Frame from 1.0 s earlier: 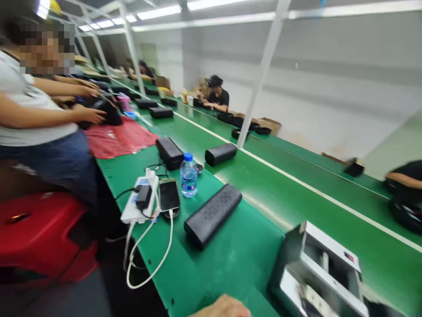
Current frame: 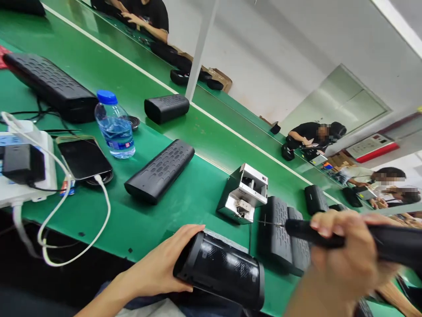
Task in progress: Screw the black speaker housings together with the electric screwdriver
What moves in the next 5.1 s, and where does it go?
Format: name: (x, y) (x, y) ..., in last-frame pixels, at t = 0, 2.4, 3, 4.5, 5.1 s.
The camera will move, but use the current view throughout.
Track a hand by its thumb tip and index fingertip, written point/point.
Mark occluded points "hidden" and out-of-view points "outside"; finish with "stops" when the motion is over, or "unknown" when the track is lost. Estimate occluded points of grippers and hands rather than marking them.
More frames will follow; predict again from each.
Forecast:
black speaker housing with mesh grille: (221, 270) hidden (214, 259) (219, 270) (215, 267)
black electric screwdriver: (359, 239) (328, 257) (336, 252) (325, 232) (294, 226)
right hand: (342, 216)/(369, 226) (293, 255)/(302, 242) (302, 239)/(309, 241) (299, 208)/(315, 210) (253, 208)/(265, 214)

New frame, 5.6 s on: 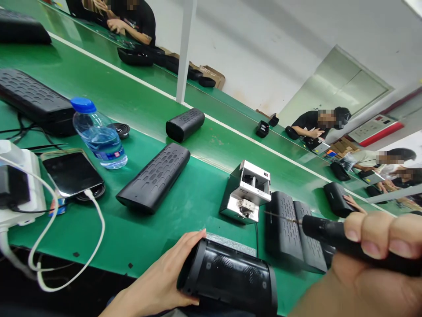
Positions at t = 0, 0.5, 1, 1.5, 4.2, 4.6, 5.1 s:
black electric screwdriver: (320, 220) (334, 209) (346, 200) (345, 202) hidden (356, 211) (343, 200)
left hand: (188, 301)/(204, 233) (186, 295)/(203, 232) (215, 225)/(217, 226) (218, 220)/(215, 223) (197, 296)/(209, 235) (190, 287)/(208, 233) (194, 288)/(209, 233)

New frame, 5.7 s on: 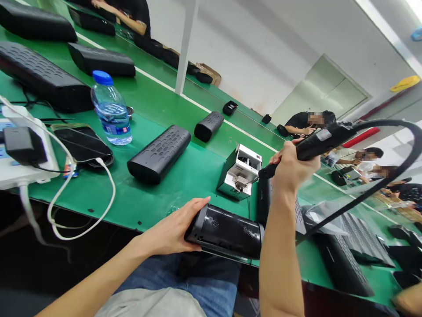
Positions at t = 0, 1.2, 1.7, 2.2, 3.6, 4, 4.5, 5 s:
black speaker housing with mesh grille: (226, 232) (225, 232) (217, 229) (209, 227) (225, 232) stops
black electric screwdriver: (307, 148) (334, 253) (308, 241) (293, 234) (306, 150) (306, 153) (297, 150) (308, 149)
right hand: (284, 142)/(292, 146) (332, 232)/(344, 231) unknown

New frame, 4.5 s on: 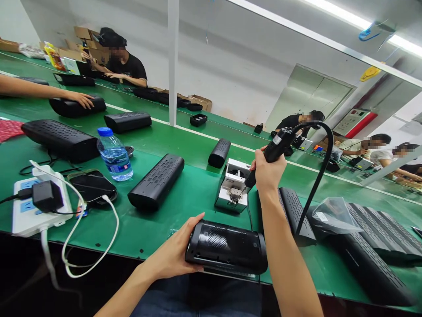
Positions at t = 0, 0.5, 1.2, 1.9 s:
black electric screwdriver: (270, 155) (277, 153) (272, 153) (280, 157)

